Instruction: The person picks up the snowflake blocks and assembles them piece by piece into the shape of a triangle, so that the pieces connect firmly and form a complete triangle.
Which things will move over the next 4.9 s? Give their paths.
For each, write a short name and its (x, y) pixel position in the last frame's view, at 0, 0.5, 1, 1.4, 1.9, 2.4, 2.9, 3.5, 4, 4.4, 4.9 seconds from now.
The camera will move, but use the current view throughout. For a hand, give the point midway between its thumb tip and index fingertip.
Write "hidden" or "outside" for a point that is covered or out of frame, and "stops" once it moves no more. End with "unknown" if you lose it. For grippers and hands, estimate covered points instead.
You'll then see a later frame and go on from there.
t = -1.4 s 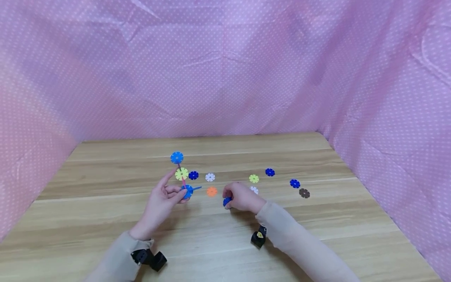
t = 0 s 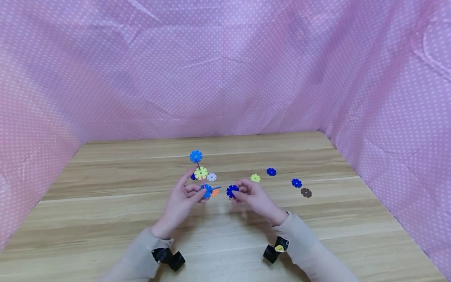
multicolored snowflake block assembly: (204, 182) (209, 184) (211, 184) (212, 185) (212, 186) (214, 186) (214, 189) (212, 179) (208, 175) stops
dark blue snowflake block: (233, 192) (233, 189) (234, 188) (234, 189) (233, 190) (234, 192) (233, 195) (231, 183) (227, 176) stops
left hand: (198, 180) (203, 181) (206, 181) (206, 183) (208, 183) (211, 184) (209, 186) (207, 177) (203, 172) stops
right hand: (232, 194) (231, 187) (232, 186) (232, 186) (231, 189) (232, 193) (233, 191) (250, 185) (249, 193) (249, 193) (247, 190)

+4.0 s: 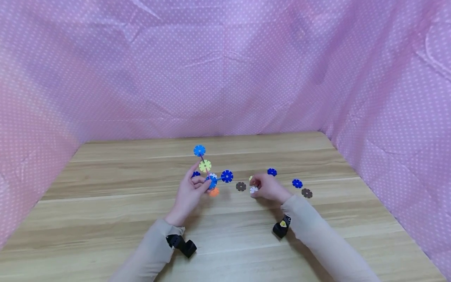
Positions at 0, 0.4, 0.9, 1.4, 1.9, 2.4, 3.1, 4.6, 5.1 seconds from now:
multicolored snowflake block assembly: (208, 175) (209, 175) (208, 175) (207, 178) (212, 183) (212, 184) (214, 186) stops
dark blue snowflake block: (227, 176) (228, 178) (228, 176) (227, 181) (232, 187) (233, 190) (235, 190) (234, 194) (235, 195)
white snowflake block: (254, 190) (254, 190) (253, 184) (247, 184) (245, 186) (246, 187) (246, 187) (244, 191) (246, 192)
left hand: (204, 171) (204, 171) (203, 172) (202, 175) (207, 180) (207, 181) (210, 182) (212, 185) (212, 186)
right hand: (250, 193) (249, 193) (247, 190) (241, 187) (241, 192) (242, 189) (244, 190) (242, 195) (244, 193)

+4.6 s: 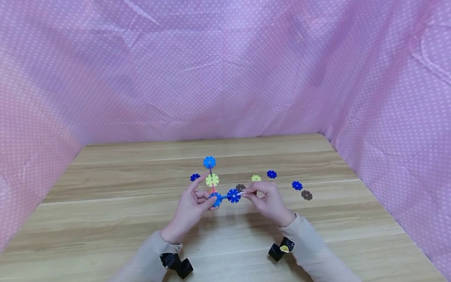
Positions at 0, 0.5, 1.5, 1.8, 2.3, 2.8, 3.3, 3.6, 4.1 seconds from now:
multicolored snowflake block assembly: (214, 190) (216, 191) (193, 186) (190, 184) (186, 182) (185, 182) (188, 183) (189, 185) (194, 185)
dark blue snowflake block: (233, 196) (234, 197) (213, 189) (209, 186) (206, 183) (205, 183) (207, 184) (209, 185) (213, 186)
white snowflake block: (243, 193) (245, 194) (223, 186) (220, 183) (216, 179) (215, 179) (218, 180) (219, 182) (223, 183)
brown snowflake block: (307, 195) (307, 195) (307, 195) (307, 195) (306, 194) (308, 193) (304, 194) (290, 195) (270, 191)
left hand: (211, 188) (211, 189) (188, 184) (184, 182) (179, 180) (179, 180) (181, 181) (183, 182) (188, 183)
right hand: (241, 197) (243, 195) (306, 189) (309, 194) (306, 198) (308, 198) (304, 196) (289, 195) (267, 191)

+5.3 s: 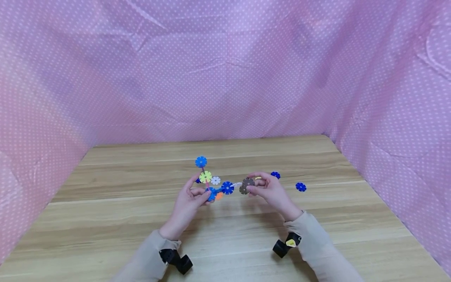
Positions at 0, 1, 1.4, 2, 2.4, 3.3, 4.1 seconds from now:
dark blue snowflake block: (228, 188) (229, 190) (227, 195) (228, 194) (226, 197) (226, 195) (225, 192)
white snowflake block: (237, 185) (239, 189) (237, 193) (237, 194) (235, 195) (234, 193) (234, 190)
brown snowflake block: (249, 185) (248, 188) (245, 193) (244, 196) (242, 195) stops
right hand: (246, 184) (244, 188) (242, 193) stops

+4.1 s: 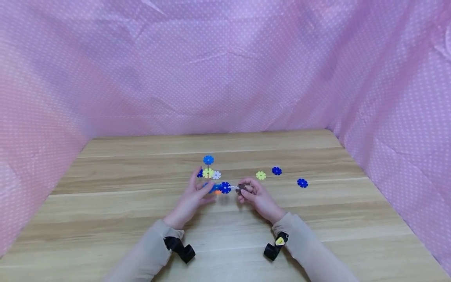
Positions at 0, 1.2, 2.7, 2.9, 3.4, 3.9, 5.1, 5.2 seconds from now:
multicolored snowflake block assembly: (209, 181) (197, 182) (192, 181) (192, 181) (192, 181) (195, 180) stops
dark blue snowflake block: (225, 188) (215, 190) (210, 189) (210, 189) (211, 188) stops
white snowflake block: (234, 186) (224, 190) (220, 188) (220, 188) (221, 187) stops
brown snowflake block: (242, 189) (233, 191) (229, 189) (229, 188) (230, 188) stops
dark blue snowflake block: (302, 183) (302, 183) (297, 183) (290, 184) (267, 187) (247, 188) stops
left hand: (204, 175) (197, 177) (192, 176) (194, 177) (194, 177) (198, 180) (197, 173) (198, 174)
right hand: (239, 190) (289, 170) (293, 187) (287, 187) (264, 190) (244, 192) (244, 187) (244, 186)

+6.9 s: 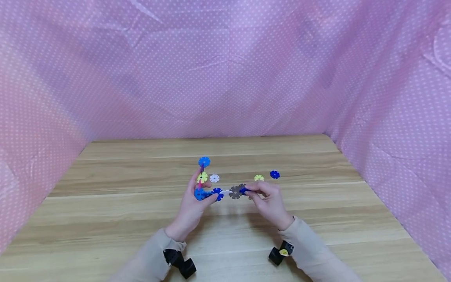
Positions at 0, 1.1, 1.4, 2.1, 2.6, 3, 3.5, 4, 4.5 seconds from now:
multicolored snowflake block assembly: (201, 186) (203, 193) (209, 210) (220, 218) stops
dark blue snowflake block: (217, 194) (220, 196) (229, 210) (238, 220) stops
white snowflake block: (226, 192) (230, 193) (238, 207) (248, 217) stops
brown snowflake block: (235, 193) (238, 193) (247, 206) (255, 216) stops
dark blue snowflake block: (245, 191) (248, 191) (256, 202) (263, 213) stops
dark blue snowflake block: (275, 175) (275, 175) (275, 175) (275, 175) (275, 175) (275, 175) (274, 174) (272, 175) (258, 177)
left hand: (207, 182) (197, 181) (200, 186) (211, 193) stops
right hand: (244, 193) (246, 195) (254, 207) (262, 218) (263, 205) (275, 169) (272, 172) (271, 177) (255, 182)

